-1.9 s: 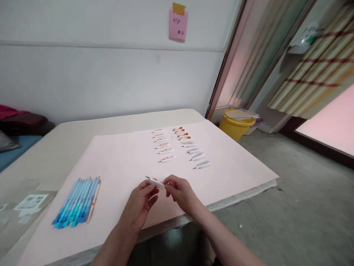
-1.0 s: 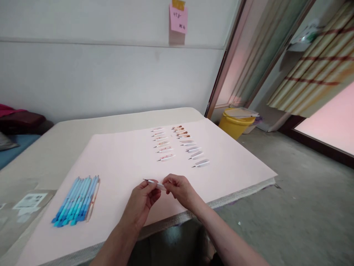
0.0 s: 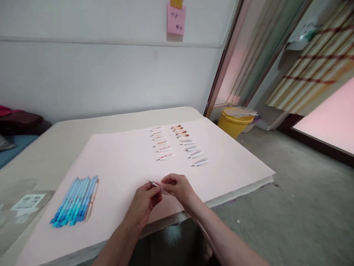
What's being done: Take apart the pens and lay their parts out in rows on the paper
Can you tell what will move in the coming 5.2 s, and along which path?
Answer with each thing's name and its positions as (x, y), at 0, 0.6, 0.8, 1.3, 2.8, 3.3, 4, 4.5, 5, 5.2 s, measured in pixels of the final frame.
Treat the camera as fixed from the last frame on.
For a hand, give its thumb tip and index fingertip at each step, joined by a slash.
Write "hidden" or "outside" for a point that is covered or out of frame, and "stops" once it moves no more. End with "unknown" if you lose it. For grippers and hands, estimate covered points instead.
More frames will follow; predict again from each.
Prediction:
white pen with pink pattern: (159, 186) (157, 185) (158, 184) (161, 185) (169, 163) (171, 163) (171, 164) (172, 164) (168, 165) (168, 165)
left hand: (162, 186)/(162, 185) (160, 184)/(158, 183) (159, 184)/(157, 183) (158, 183)/(158, 182) (165, 164)/(164, 162) (168, 167)/(168, 168) (169, 166)/(169, 165) (169, 166)/(171, 166) (140, 174)/(139, 180) (95, 187)/(96, 192)
right hand: (162, 186)/(162, 185) (163, 186)/(157, 183) (161, 187)/(157, 182) (166, 184)/(164, 182) (167, 213)/(167, 209) (166, 214)/(166, 211) (165, 216)/(166, 211) (164, 215)/(166, 211) (164, 214)/(165, 211) (161, 210)/(162, 210)

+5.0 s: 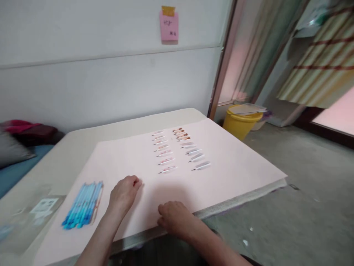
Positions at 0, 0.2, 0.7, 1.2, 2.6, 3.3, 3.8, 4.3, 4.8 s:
white pen with orange pattern: (97, 205) hidden hidden hidden (146, 186) (151, 184) stops
left hand: (140, 180)/(138, 185) (99, 192)/(100, 197) (99, 197)/(98, 197) (110, 192)/(110, 191) (141, 182)/(143, 182) (142, 182)/(141, 183) (142, 183)/(142, 180) (141, 182)/(141, 182) (140, 181)/(140, 184)
right hand: (162, 220)/(163, 217) (159, 215)/(161, 215) (156, 212)/(157, 214) (154, 214)/(155, 213) (154, 190)/(154, 199) (161, 182)/(160, 187) (165, 179)/(166, 184) (164, 182)/(166, 179) (163, 182)/(164, 179)

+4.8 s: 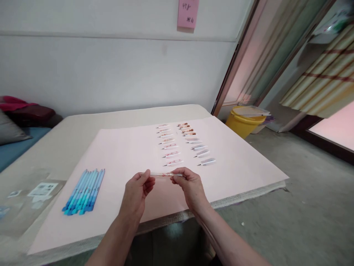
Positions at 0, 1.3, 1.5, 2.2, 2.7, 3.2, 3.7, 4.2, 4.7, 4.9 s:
white pen with orange pattern: (162, 175) (161, 174) (151, 173) (157, 177) (163, 179) (163, 180) (169, 184) (177, 170) stops
left hand: (150, 171)/(149, 175) (147, 172)/(147, 173) (147, 171)/(147, 172) (156, 174)/(155, 174) (161, 177)/(161, 178) (164, 179)/(165, 180) (166, 181)/(166, 179) (172, 171)/(172, 170) (173, 170)/(175, 170) (175, 171)/(172, 168)
right hand: (175, 175)/(174, 172) (177, 173)/(177, 177) (186, 166)/(186, 171) (170, 180)/(169, 184) (174, 174)/(171, 171) (168, 181)/(165, 178) (174, 185)/(170, 180) (196, 171)/(191, 165) (195, 175)/(188, 168) (194, 175)/(188, 170)

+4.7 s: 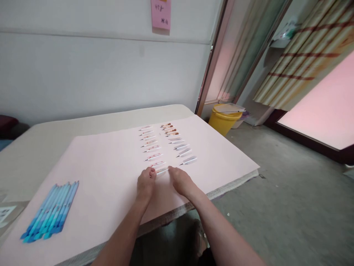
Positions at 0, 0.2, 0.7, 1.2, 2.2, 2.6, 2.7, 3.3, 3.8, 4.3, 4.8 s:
blue pen: (68, 206) (68, 206) (68, 206) (68, 206) (68, 206) (74, 202) (76, 201) (85, 195) (130, 187) (128, 184) (126, 186)
left hand: (154, 173)/(156, 173) (156, 175)/(153, 171) (156, 176)/(156, 179) (155, 178)/(155, 176) (125, 192)/(127, 194) (65, 201)/(67, 203) (63, 203)/(65, 203) (89, 192)/(85, 199) (128, 183)/(131, 181) (129, 180)/(132, 180) (126, 180)/(126, 181)
right hand: (175, 176)/(169, 169) (175, 176)/(169, 171) (177, 178)/(172, 175) (177, 178)/(173, 177) (148, 212)/(146, 212) (144, 215)/(143, 216) (143, 215)/(143, 217) (135, 214)/(134, 218) (136, 188)/(129, 201) (134, 192)/(134, 204) (133, 195)/(137, 205)

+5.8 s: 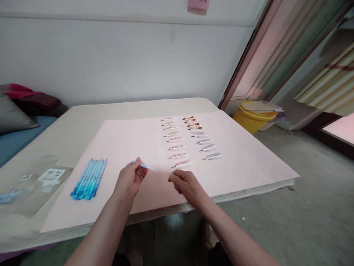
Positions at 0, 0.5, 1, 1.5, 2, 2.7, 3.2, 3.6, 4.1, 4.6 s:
blue pen: (141, 164) (148, 166) (163, 173) (142, 163) (141, 162) (153, 169) (150, 166) (150, 167) (151, 167) (153, 169)
blue pen rear barrel: (172, 178) (182, 170) (177, 172) (178, 172) (175, 176) (181, 179) (193, 167) (191, 168) (190, 170) (178, 183)
thin white pen refill: (151, 169) (167, 174) (164, 169) (163, 167) (160, 174) (166, 174) (171, 168) (170, 169) (169, 170) (165, 174)
left hand: (142, 159)/(141, 162) (149, 161)/(148, 164) (163, 167)/(163, 168) (142, 159)/(143, 160) (139, 158)/(140, 159) (152, 166)/(154, 167) (149, 163)/(150, 164) (148, 164)/(148, 165) (150, 165)/(150, 165) (153, 166)/(153, 167)
right hand: (171, 176)/(172, 185) (181, 179)/(178, 176) (175, 179)/(172, 178) (175, 179)/(172, 176) (174, 184)/(170, 184) (177, 179)/(176, 182) (185, 168)/(186, 172) (184, 170)/(186, 173) (183, 171)/(184, 175) (176, 181)/(172, 184)

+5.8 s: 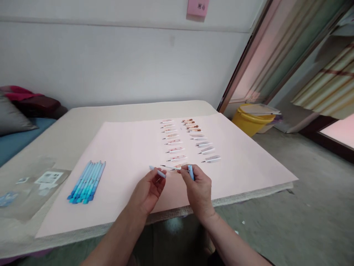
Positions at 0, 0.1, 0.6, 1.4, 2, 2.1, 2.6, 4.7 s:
blue pen: (159, 172) (159, 173) (163, 176) (169, 183) (172, 185) (172, 184) (164, 176) (148, 122)
blue pen rear barrel: (191, 172) (192, 172) (177, 179) (172, 183) (175, 186) (175, 186) (168, 178) (149, 121)
thin white pen refill: (171, 168) (172, 166) (161, 172) (167, 178) (169, 179) (169, 180) (162, 174) hidden
left hand: (158, 169)/(159, 169) (159, 170)/(160, 170) (162, 173)/(162, 173) (173, 180)/(173, 179) (175, 180)/(175, 180) (174, 180)/(174, 179) (167, 176)/(167, 174) (143, 117)/(142, 119)
right hand: (183, 169)/(182, 172) (183, 168)/(182, 171) (170, 178)/(169, 182) (171, 175)/(166, 180) (171, 177)/(165, 172) (170, 177)/(165, 170) (168, 183)/(160, 172) unknown

